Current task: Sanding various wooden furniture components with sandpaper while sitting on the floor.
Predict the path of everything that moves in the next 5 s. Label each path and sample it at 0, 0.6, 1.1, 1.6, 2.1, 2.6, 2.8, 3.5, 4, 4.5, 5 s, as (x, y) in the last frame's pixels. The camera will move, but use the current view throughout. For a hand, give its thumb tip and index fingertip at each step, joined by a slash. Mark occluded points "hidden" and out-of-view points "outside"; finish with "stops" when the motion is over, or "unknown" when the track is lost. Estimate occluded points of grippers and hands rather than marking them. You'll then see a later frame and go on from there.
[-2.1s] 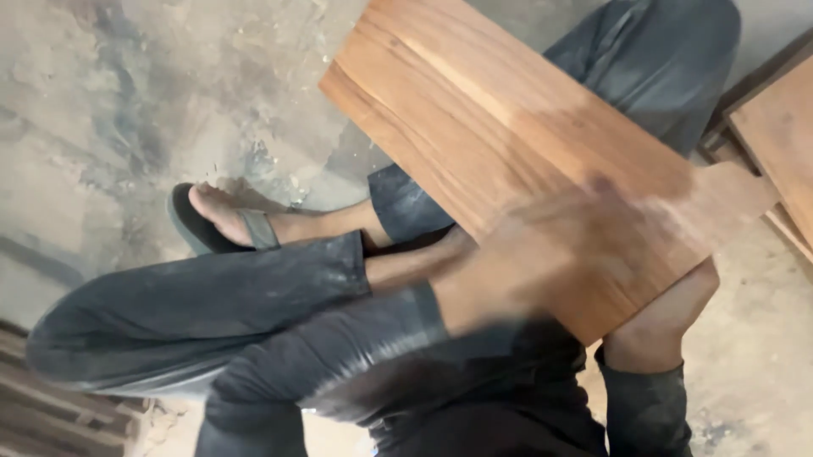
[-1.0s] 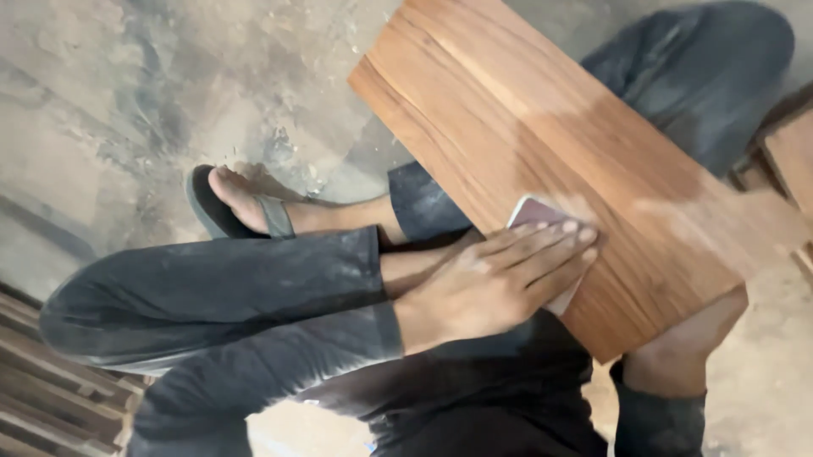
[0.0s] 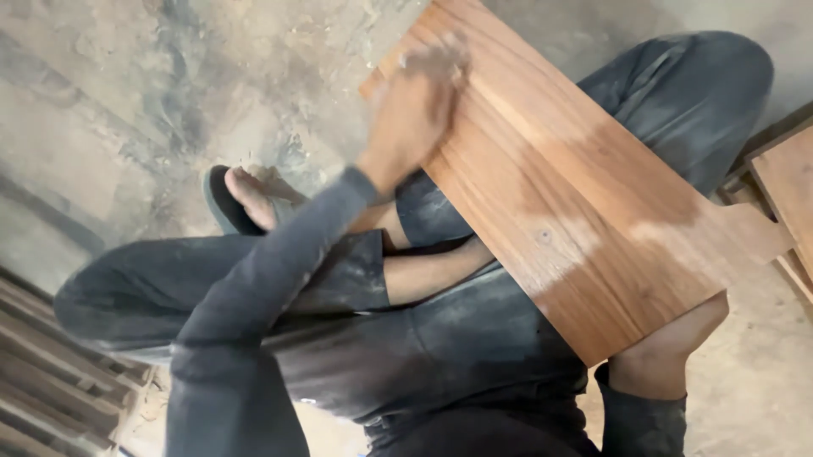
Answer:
folded sandpaper: (434, 63) (449, 52) (443, 34) (455, 40) (457, 44) (414, 87) (409, 88) (455, 106) (414, 95) (501, 207) (563, 336)
left hand: (448, 67)/(446, 51) (458, 58)/(462, 33) (460, 40)/(458, 12) (467, 45)/(469, 11) (484, 72)/(488, 47) (442, 127)/(446, 122) (438, 120)/(440, 89) (487, 145)/(497, 115) (449, 127)/(455, 108) (487, 254)/(525, 224) (546, 360)/(578, 329)
right hand: (723, 257)/(686, 204) (732, 255)/(688, 203) (725, 255)/(683, 201) (722, 256)/(673, 201) (721, 256)/(669, 199) (724, 274)/(683, 214) (718, 279)/(683, 214) (719, 280)/(679, 226) (727, 285)/(690, 227) (743, 284)/(715, 209) (735, 276)/(699, 202)

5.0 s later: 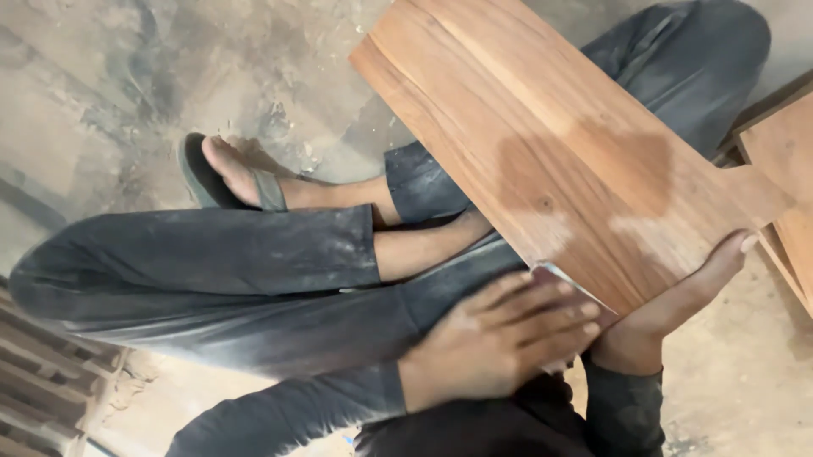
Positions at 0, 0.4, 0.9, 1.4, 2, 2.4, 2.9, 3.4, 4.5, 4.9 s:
notched wooden board: (559, 150) (551, 148) (561, 145) (592, 149) (580, 147) (563, 154) (552, 152) (552, 149) stops
folded sandpaper: (561, 311) (528, 248) (459, 178) (509, 166) (388, 91) (471, 195) (449, 199) (396, 137) (417, 108) (376, 52)
left hand: (544, 336)/(577, 303) (520, 296)/(542, 265) (502, 251)/(499, 207) (530, 200)/(553, 168) (420, 150)/(425, 110) (456, 209)/(485, 173) (432, 219)/(452, 170) (386, 159)/(401, 112) (400, 138)/(430, 82) (390, 92)/(402, 64)
right hand: (742, 242)/(701, 170) (740, 239)/(699, 166) (750, 242)/(713, 165) (770, 257)/(751, 178) (756, 253)/(755, 179) (741, 245)/(725, 170) (731, 244)/(707, 164) (742, 239)/(698, 158) (741, 234)/(696, 154) (736, 239)/(701, 156)

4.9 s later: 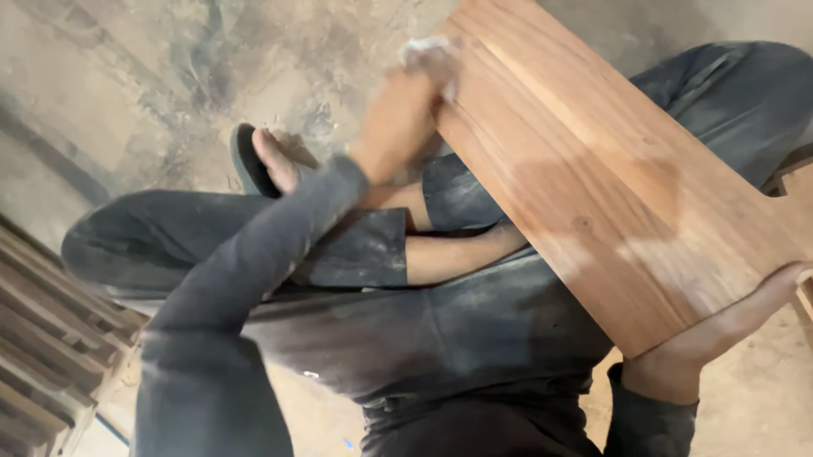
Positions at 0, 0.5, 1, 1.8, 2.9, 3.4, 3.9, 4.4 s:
notched wooden board: (603, 175) (608, 176) (614, 177) (613, 174) (634, 179) (644, 182) (625, 178) (608, 176)
folded sandpaper: (432, 67) (414, 45) (465, 45) (497, 9) (540, 24) (595, 67) (689, 318) (547, 226)
left hand: (439, 106)/(455, 81) (429, 81)/(444, 45) (488, 87)/(502, 46) (514, 58)/(530, 6) (550, 86)/(575, 25) (573, 91)/(614, 38) (620, 297)/(687, 264) (532, 261)/(559, 227)
right hand: (791, 288)/(755, 202) (812, 288)/(765, 203) outside/(775, 204) outside/(784, 203) (798, 284)/(764, 229) (810, 296)/(779, 236) (809, 294)/(745, 234) outside/(774, 204)

